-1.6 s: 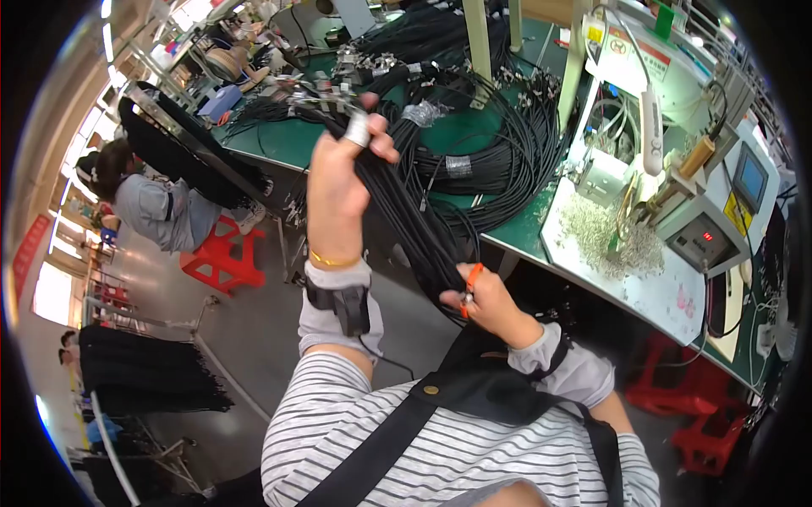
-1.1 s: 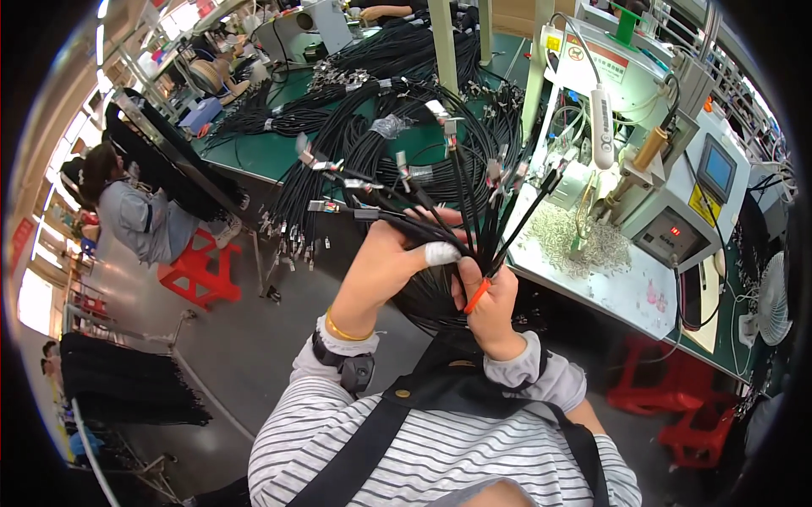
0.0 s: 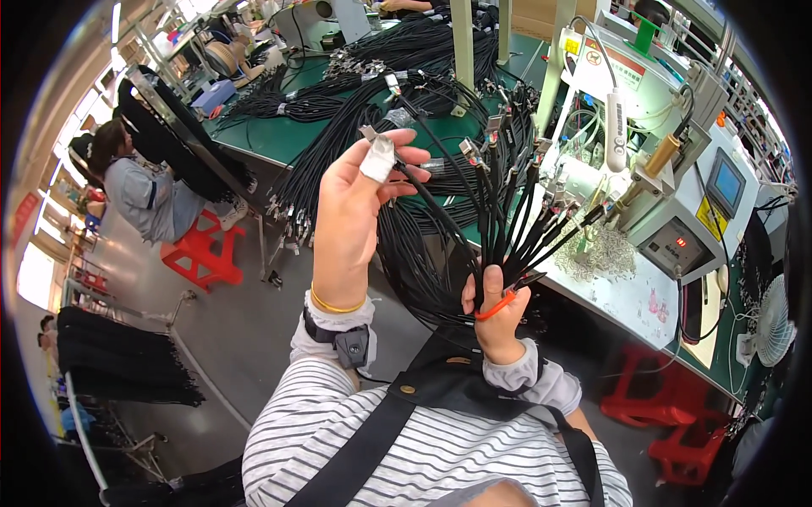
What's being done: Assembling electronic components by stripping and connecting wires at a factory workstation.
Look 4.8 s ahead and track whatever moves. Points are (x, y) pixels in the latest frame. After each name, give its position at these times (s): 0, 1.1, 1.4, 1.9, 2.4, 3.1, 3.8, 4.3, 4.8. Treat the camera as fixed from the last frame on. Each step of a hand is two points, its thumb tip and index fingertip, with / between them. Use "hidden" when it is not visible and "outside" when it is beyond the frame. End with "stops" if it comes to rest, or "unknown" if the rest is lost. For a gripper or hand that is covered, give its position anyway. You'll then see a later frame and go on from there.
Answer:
bundle of black cables with metal connectors: (488, 247) (481, 267) (479, 263) (475, 253) (480, 254) (487, 257) (479, 263) stops
orange-handled scissors: (507, 297) (496, 316) (495, 310) (497, 304) (497, 303) (500, 305) (491, 309) stops
left hand: (399, 152)/(401, 135) (405, 150)/(427, 124) (425, 158)/(456, 130) (422, 159)/(440, 139) (410, 172)/(442, 159) (434, 215)/(435, 177) (476, 225)/(473, 206) (467, 215)/(466, 198) (486, 192)/(483, 170)
right hand: (494, 263)/(474, 269) (472, 288)/(463, 285) (475, 281)/(464, 283) (477, 275)/(453, 290) (479, 274)/(458, 285) (474, 277)/(464, 287) (467, 284)/(463, 302) (470, 284)/(462, 294) (467, 285)/(456, 295)

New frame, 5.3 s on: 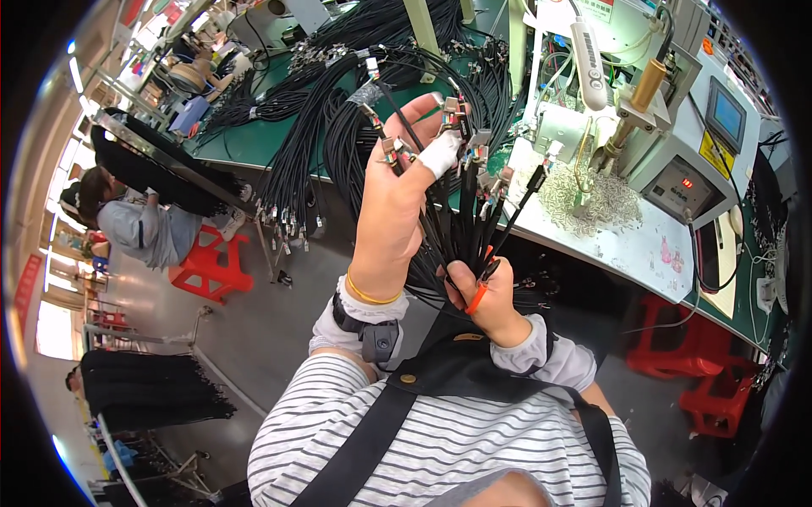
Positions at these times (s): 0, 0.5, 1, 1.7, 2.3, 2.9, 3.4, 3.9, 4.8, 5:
bundle of black cables with metal connectors: (459, 234) (462, 230) (462, 238) (463, 235) (458, 229) (468, 227) (460, 226) (451, 215) stops
orange-handled scissors: (482, 283) (485, 277) (486, 277) (487, 276) (478, 274) (479, 273) (486, 273) (494, 274) stops
left hand: (447, 138)/(429, 106) (408, 142)/(465, 132) (493, 213)/(482, 148) (484, 202)/(465, 148) (500, 177)/(488, 119) (525, 180)/(509, 110) (493, 180)/(487, 118) (459, 161)/(453, 115) (457, 154)/(448, 113) (457, 154)/(461, 119)
right hand: (449, 264)/(441, 274) (453, 257)/(447, 271) (456, 256)/(448, 271) (456, 255)/(457, 272) (443, 263)/(454, 276) (449, 259)/(448, 273) (454, 257)/(451, 267) (466, 254)/(464, 217) (474, 253)/(462, 216) (474, 250)/(462, 216)

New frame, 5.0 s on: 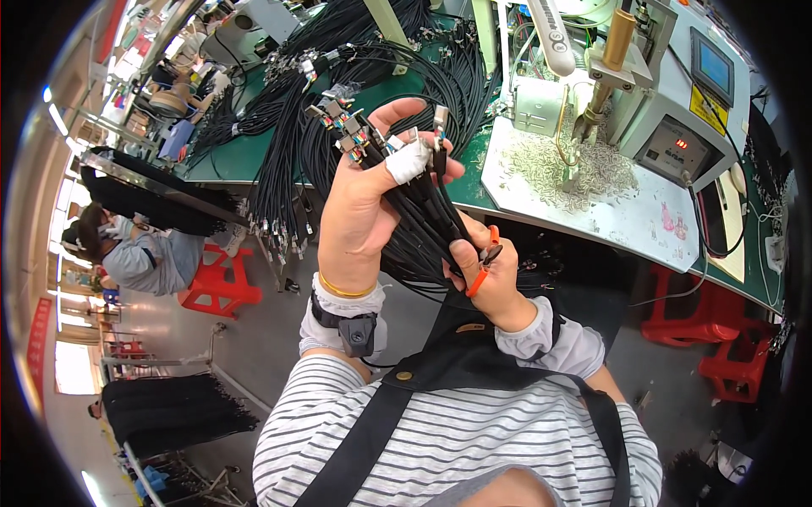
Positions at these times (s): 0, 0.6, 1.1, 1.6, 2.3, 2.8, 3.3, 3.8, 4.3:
bundle of black cables with metal connectors: (426, 213) (412, 202) (414, 201) (433, 215) (443, 210) (443, 212) (430, 182) (450, 224) (449, 230)
orange-handled scissors: (485, 262) (552, 211) (538, 177) (475, 259) (485, 264) (489, 262) (495, 256) (486, 264) (486, 266)
left hand: (415, 145)/(420, 107) (448, 199)/(453, 180) (463, 205)/(461, 183) (419, 146)/(412, 111) (360, 144)/(369, 127) (368, 143)/(425, 116) (473, 195)/(480, 142) (473, 181)/(480, 149) (471, 191)/(487, 158)
right hand: (452, 241)/(439, 206) (525, 170)/(515, 131) (469, 179)/(464, 152) (430, 258)/(434, 227) (447, 250)/(451, 255) (456, 247)/(448, 239) (457, 242)/(446, 242) (446, 262)/(452, 259) (448, 270)/(460, 264)

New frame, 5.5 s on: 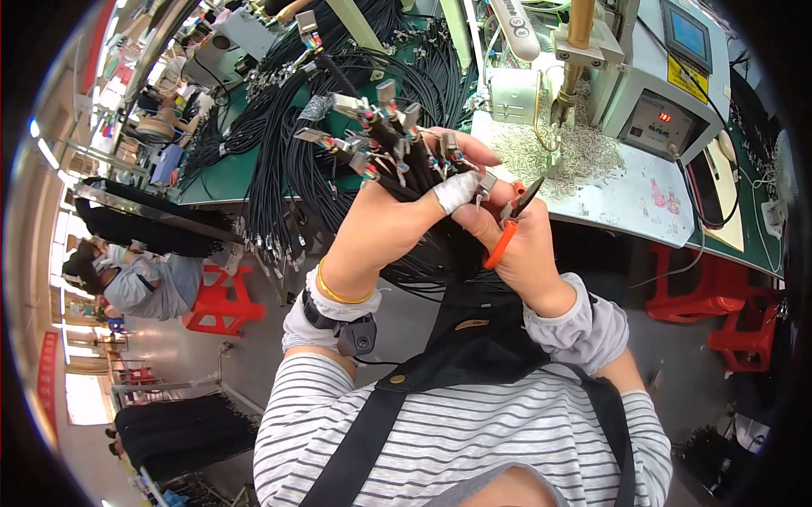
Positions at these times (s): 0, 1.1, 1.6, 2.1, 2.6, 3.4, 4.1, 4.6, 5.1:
bundle of black cables with metal connectors: (416, 177) (413, 175) (448, 221) (529, 267) (509, 231) (489, 219) (489, 211) (482, 208) (513, 199)
orange-handled scissors: (510, 219) (494, 226) (494, 252) (607, 220) (602, 224) (564, 268) (568, 237) (536, 254) (592, 181)
left hand: (471, 176)/(481, 157) (459, 186)/(476, 178) (469, 174)/(481, 165) (549, 299)/(559, 279) (536, 249)/(544, 237) (516, 229)/(520, 213) (524, 229)/(522, 219) (518, 222)/(517, 210) (535, 151)/(532, 147)
right hand: (458, 210)/(451, 191) (454, 227)/(442, 211) (464, 262)/(459, 242) (567, 209)/(559, 151) (552, 226)/(538, 203) (541, 238)/(544, 224) (538, 229)/(539, 223) (519, 256)/(543, 263) (576, 170)/(572, 182)

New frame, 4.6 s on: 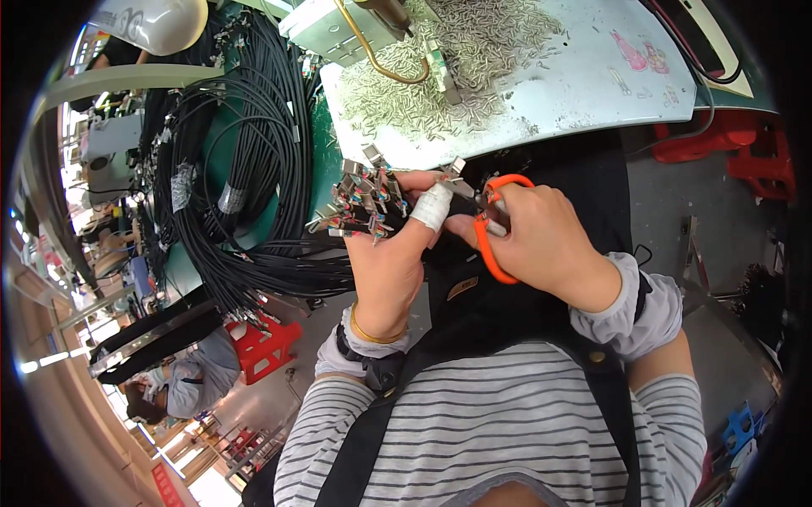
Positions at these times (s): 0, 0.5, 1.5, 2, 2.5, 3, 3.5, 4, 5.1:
bundle of black cables with metal connectors: (378, 209) (418, 164) (408, 160) (389, 179) (365, 181) (375, 193) (367, 188) (413, 173) (410, 171)
orange-handled scissors: (488, 213) (523, 78) (476, 49) (489, 104) (519, 207) (502, 203) (501, 188) (530, 114) (508, 68)
left hand: (437, 198)/(428, 180) (413, 80)/(409, 74) (409, 81)/(408, 75) (434, 172)/(436, 150) (422, 178)/(423, 150) (441, 181)/(442, 161) (433, 177)/(424, 161) (409, 87)/(403, 79) (414, 110)/(417, 104)
right hand: (466, 227)/(503, 221) (486, 75)/(493, 93) (446, 62)/(448, 72) (438, 132)/(440, 131) (473, 172)/(460, 148) (475, 161)/(468, 149) (488, 196)/(513, 195) (486, 129)/(504, 144) (464, 74)/(465, 83)

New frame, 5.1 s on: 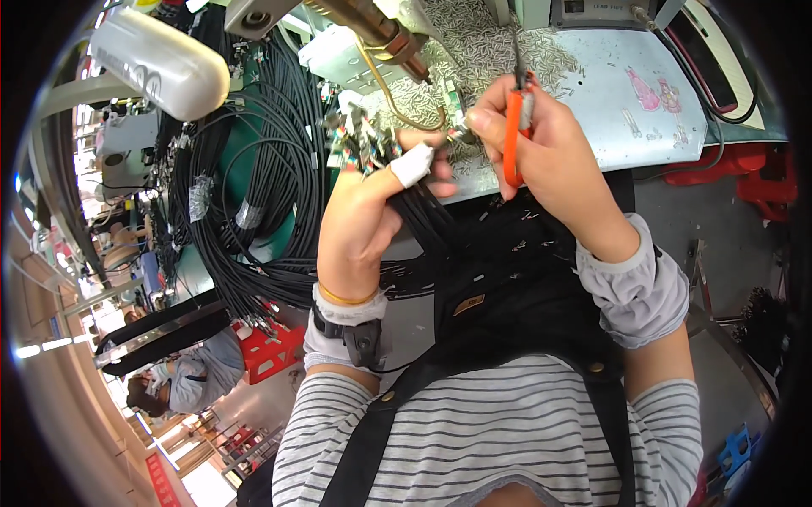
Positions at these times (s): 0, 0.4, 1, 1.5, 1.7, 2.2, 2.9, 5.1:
bundle of black cables with metal connectors: (421, 209) (410, 220) (386, 220) (396, 221) (378, 222) (385, 178) (418, 200) (395, 223)
orange-handled scissors: (520, 112) (497, 172) (533, 257) (511, 261) (515, 229) (524, 210) (490, 91) (520, 267)
left hand: (428, 150)/(432, 143) (455, 218)/(459, 203) (443, 225)/(445, 205) (452, 223)/(448, 203) (439, 218)/(438, 206) (434, 176)/(435, 165) (422, 113)/(417, 109) (456, 219)/(450, 204)
right hand: (477, 117)/(478, 124) (468, 181)/(473, 174) (490, 214)/(478, 199) (485, 206)/(483, 194) (486, 225)/(504, 201) (490, 218)/(517, 225) (464, 102)/(470, 102) (491, 202)/(486, 194)

